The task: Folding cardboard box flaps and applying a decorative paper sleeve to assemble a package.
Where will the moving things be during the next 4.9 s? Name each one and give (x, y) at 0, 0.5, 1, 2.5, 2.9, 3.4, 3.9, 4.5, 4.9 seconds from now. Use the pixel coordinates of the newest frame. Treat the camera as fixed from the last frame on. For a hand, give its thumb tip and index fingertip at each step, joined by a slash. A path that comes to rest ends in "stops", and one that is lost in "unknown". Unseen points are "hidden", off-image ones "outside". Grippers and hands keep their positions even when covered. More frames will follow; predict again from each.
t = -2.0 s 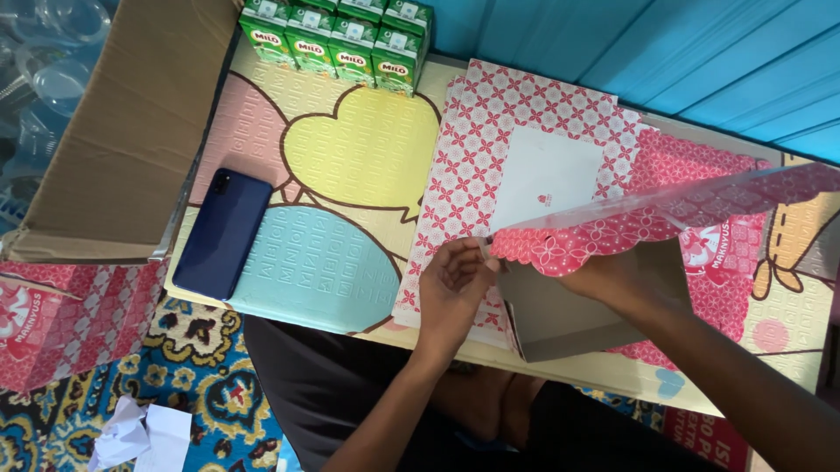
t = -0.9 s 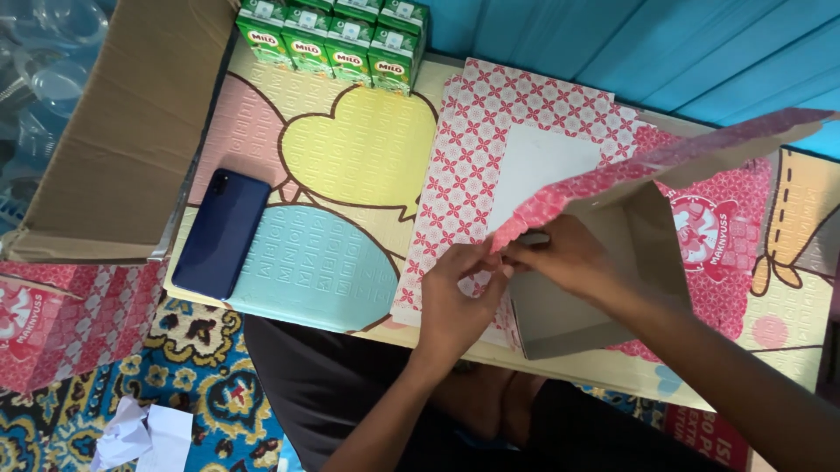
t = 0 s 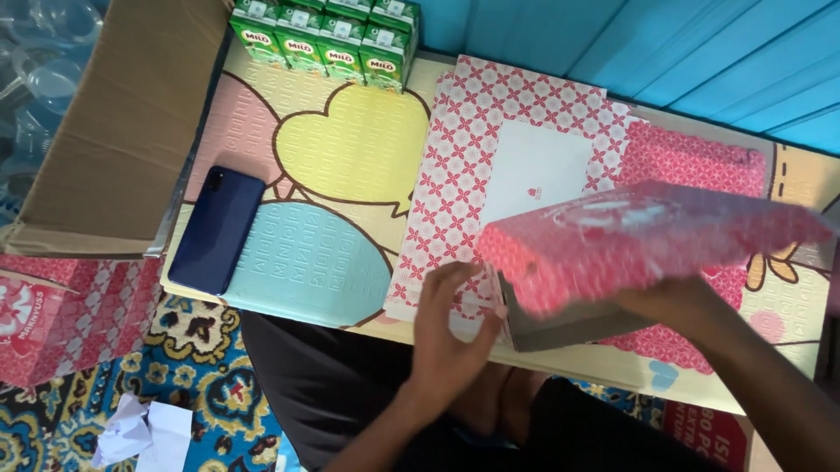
pink patterned cardboard box with lid: (604, 260) (605, 229) (578, 231) (570, 224) (568, 227) (565, 227) (566, 227) (566, 232) (571, 235)
left hand: (497, 316)/(477, 266) (527, 323)/(512, 270) (465, 289)/(480, 235) (473, 215)/(478, 204) (472, 213)/(477, 206) (467, 211)/(477, 199) (461, 262)/(483, 197) (465, 288)/(482, 224) (482, 292)/(470, 229)
right hand: (564, 246)/(578, 270) (525, 252)/(515, 222) (586, 207)/(582, 180) (579, 208)/(577, 194) (575, 207)/(573, 196) (574, 206)/(569, 199) (575, 203)/(569, 198) (575, 203)/(569, 198) (581, 222)/(573, 211)

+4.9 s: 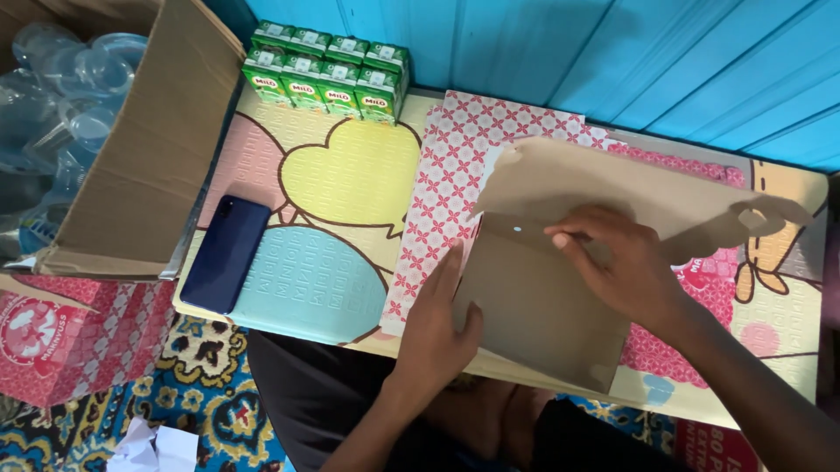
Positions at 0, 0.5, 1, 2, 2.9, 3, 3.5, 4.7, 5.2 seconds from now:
pink patterned cardboard box with lid: (554, 256) (575, 269) (574, 261) (542, 275) stops
left hand: (472, 312)/(459, 252) (523, 334)/(539, 295) (649, 315)/(659, 287) (653, 280)/(641, 281) (655, 279)/(642, 278) (656, 279)/(641, 278) (659, 281)/(645, 278) (649, 285)/(654, 285) (638, 288)/(645, 280)
right hand: (562, 243)/(554, 232) (618, 288)/(607, 271) (677, 310)/(670, 299) (641, 304)/(625, 308) (644, 306)/(623, 307) (644, 306)/(624, 308) (645, 305)/(623, 306) (641, 305)/(621, 309) (638, 306)/(626, 310)

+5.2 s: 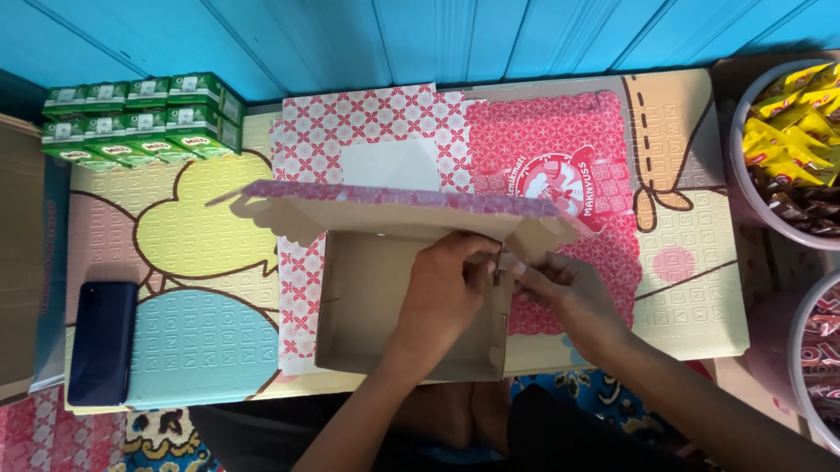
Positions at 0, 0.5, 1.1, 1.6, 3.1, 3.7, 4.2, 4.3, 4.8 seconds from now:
pink patterned cardboard box with lid: (400, 273) (408, 270) (418, 285) (413, 286) (426, 268) (421, 275) (420, 268) (422, 271) (433, 278)
left hand: (488, 260)/(496, 248) (494, 275)/(504, 250) (337, 305)/(306, 283) (326, 277)/(272, 248) (322, 270)/(335, 265) (334, 253)/(350, 247) (332, 262)/(339, 268) (332, 265)/(335, 272) (342, 276)/(352, 284)
right hand: (516, 269)/(514, 273) (500, 272)/(505, 277) (492, 256)/(493, 244) (448, 249)/(446, 213) (506, 225)/(518, 236) (471, 224)/(469, 213) (469, 226)/(495, 216) (468, 243)/(497, 228) (489, 229)/(481, 210)

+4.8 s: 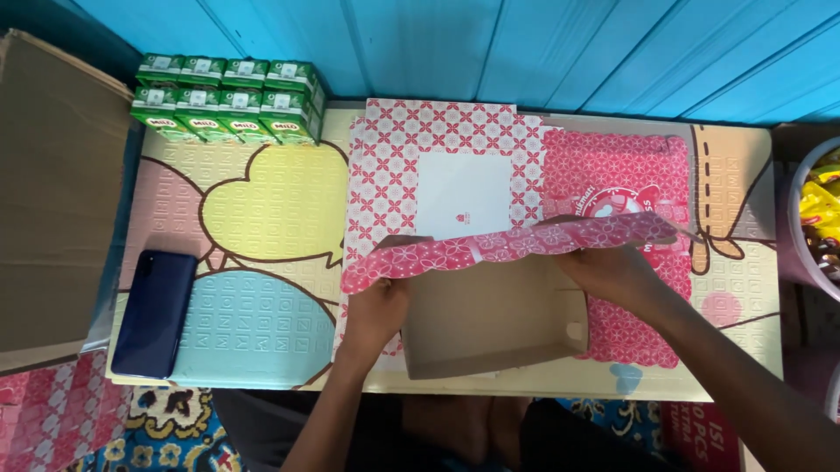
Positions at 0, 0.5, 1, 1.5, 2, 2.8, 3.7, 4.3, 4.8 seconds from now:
pink patterned cardboard box with lid: (493, 288) (498, 293) (495, 293) (495, 294) (500, 302) (489, 264) (472, 227) (477, 191) (481, 183)
left hand: (406, 274)/(409, 283) (431, 320)/(399, 237) (434, 292)/(409, 241) (440, 298)/(406, 229) (397, 337)/(404, 328) (466, 409)/(463, 402) (429, 369)/(423, 334) (424, 338)/(438, 322) (438, 338)/(435, 326)
right hand: (556, 250)/(547, 230) (573, 285)/(562, 267) (563, 275)/(547, 223) (558, 265)/(547, 233) (576, 329)/(575, 325) (430, 203)/(414, 145) (553, 204)/(571, 133) (508, 341)/(499, 309) (474, 331)/(458, 313)

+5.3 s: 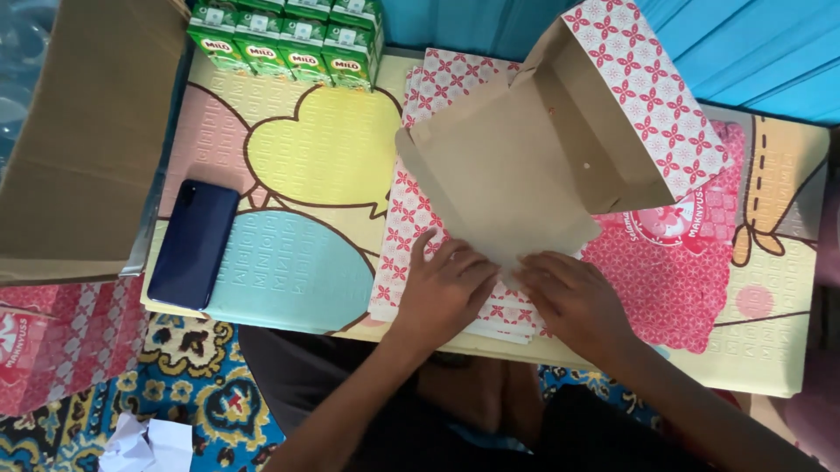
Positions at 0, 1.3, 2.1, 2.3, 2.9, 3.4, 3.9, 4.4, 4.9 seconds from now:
right hand: (524, 287)/(515, 275) (514, 278)/(509, 284) (513, 281)/(506, 291) (512, 280)/(506, 291) (510, 279)/(503, 291) (509, 281)/(504, 291) (511, 281)/(504, 291) (527, 294)/(530, 287) (519, 270)/(515, 268)

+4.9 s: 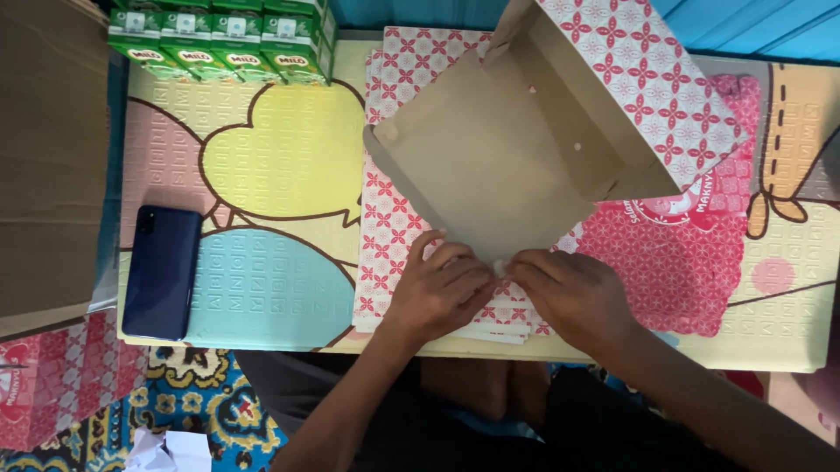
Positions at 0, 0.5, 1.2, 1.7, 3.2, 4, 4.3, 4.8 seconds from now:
pink patterned cardboard box with lid: (543, 131) (542, 135) (546, 135) (549, 135) (544, 129) (548, 124) (553, 121) (587, 198)
left hand: (496, 277)/(490, 277) (496, 279)/(493, 275) (500, 286)/(491, 261) (495, 283)/(486, 256) (483, 265)/(467, 266) (492, 268)/(475, 271) (497, 273)/(484, 269) (469, 295)/(466, 253)
right hand: (519, 272)/(513, 270) (532, 262)/(533, 252) (516, 266)/(504, 267) (515, 265)/(499, 264) (501, 293)/(512, 234) (503, 292)/(502, 247) (500, 285)/(497, 262) (557, 348)/(570, 318)

